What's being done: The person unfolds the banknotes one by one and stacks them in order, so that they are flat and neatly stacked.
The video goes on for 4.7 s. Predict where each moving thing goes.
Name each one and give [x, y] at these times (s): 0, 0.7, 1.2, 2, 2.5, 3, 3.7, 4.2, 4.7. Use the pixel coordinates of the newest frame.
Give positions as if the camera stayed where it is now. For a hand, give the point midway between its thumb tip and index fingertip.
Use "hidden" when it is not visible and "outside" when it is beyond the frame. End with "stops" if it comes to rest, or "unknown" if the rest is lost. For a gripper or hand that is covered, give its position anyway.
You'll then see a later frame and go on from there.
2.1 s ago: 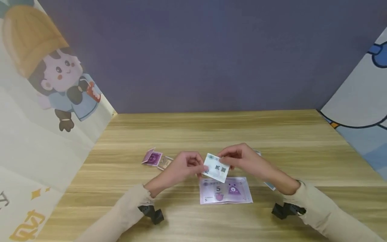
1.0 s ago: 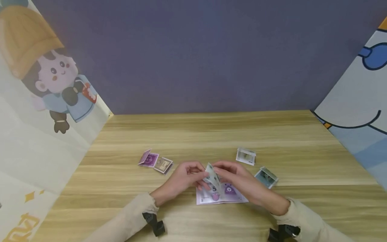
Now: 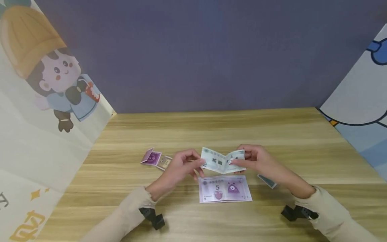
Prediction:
pale green 2-yuan play banknote: [223, 162] [224, 184] [224, 189] stops
left hand: [205, 164] [205, 194] [205, 198] [205, 198] [206, 195] [208, 193] [209, 196] [209, 195] [209, 181]
right hand: [235, 162] [240, 185] [234, 187] [232, 186] [231, 191] [231, 191] [230, 192] [229, 191] [244, 164]

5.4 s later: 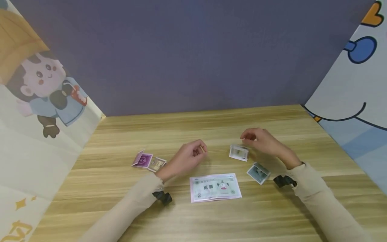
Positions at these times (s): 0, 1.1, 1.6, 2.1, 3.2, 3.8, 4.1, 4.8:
white and olive 1-yuan play banknote: [239, 153] [233, 156] [229, 146] [223, 154] [211, 178] [215, 185] stops
left hand: [209, 155] [226, 159] [225, 147] [215, 156] [208, 173] [204, 180] stops
right hand: [245, 141] [235, 155] [233, 144] [225, 146] [216, 169] [230, 180] stops

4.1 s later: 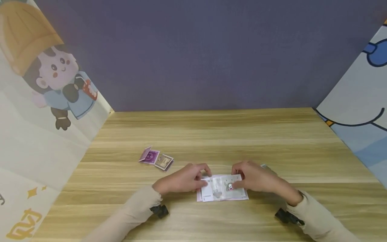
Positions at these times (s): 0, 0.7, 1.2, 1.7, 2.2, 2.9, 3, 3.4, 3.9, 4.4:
left hand: [211, 183] [210, 182] [210, 182] [211, 189] [210, 188] [211, 189] [211, 189] [207, 184] [201, 184] [208, 173]
right hand: [235, 185] [235, 184] [230, 190] [226, 189] [225, 188] [227, 190] [226, 188] [238, 165] [254, 160] [270, 158]

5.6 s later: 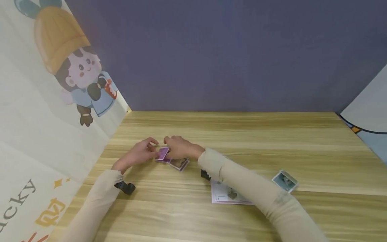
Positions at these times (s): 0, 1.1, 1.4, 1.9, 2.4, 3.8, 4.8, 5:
magenta play banknote: [163, 155] [160, 168] [162, 162] [173, 154] [217, 161] [232, 164] [235, 166] [234, 162]
left hand: [159, 150] [157, 162] [161, 158] [171, 158] [215, 165] [229, 154] [229, 159] [226, 158]
right hand: [166, 150] [164, 167] [162, 159] [184, 146] [222, 155] [239, 159] [243, 162] [247, 159]

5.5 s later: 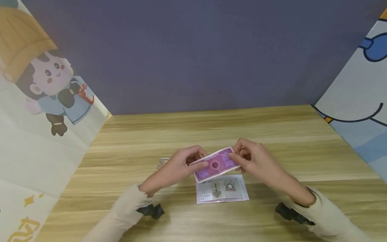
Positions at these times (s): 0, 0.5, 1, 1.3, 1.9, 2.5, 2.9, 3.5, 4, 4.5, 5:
magenta play banknote: [215, 165] [220, 185] [223, 188] [222, 187] [222, 191] [222, 187] [221, 184] [222, 183] [225, 185] [210, 187] [210, 187]
large lilac 5-yuan play banknote: [223, 201] [223, 201] [223, 201] [223, 201] [225, 201] [221, 195] [221, 193] [223, 192] [220, 196] stops
left hand: [209, 165] [214, 179] [214, 184] [213, 184] [219, 197] [219, 190] [218, 188] [216, 188] [218, 190] [243, 179] [265, 189]
right hand: [234, 160] [241, 183] [242, 186] [242, 187] [228, 186] [225, 191] [226, 189] [228, 186] [248, 163] [270, 163] [265, 175]

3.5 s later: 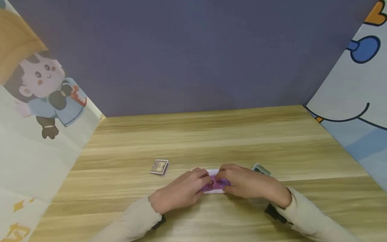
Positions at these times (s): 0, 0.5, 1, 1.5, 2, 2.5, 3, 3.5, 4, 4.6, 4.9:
magenta play banknote: [214, 182] [216, 184] [201, 186] stops
dark green play banknote: [262, 170] [262, 170] [262, 170] [260, 181] [260, 181] [259, 178] [245, 178] [217, 171] [213, 174] [211, 174] [210, 172]
left hand: [210, 188] [213, 190] [237, 179] [259, 188] [258, 189] [253, 179] [245, 172] [217, 165] [212, 170] [212, 165] [209, 164]
right hand: [222, 186] [242, 163] [263, 162] [259, 175] [260, 176] [262, 174] [251, 173] [224, 159] [214, 156] [215, 155] [220, 159]

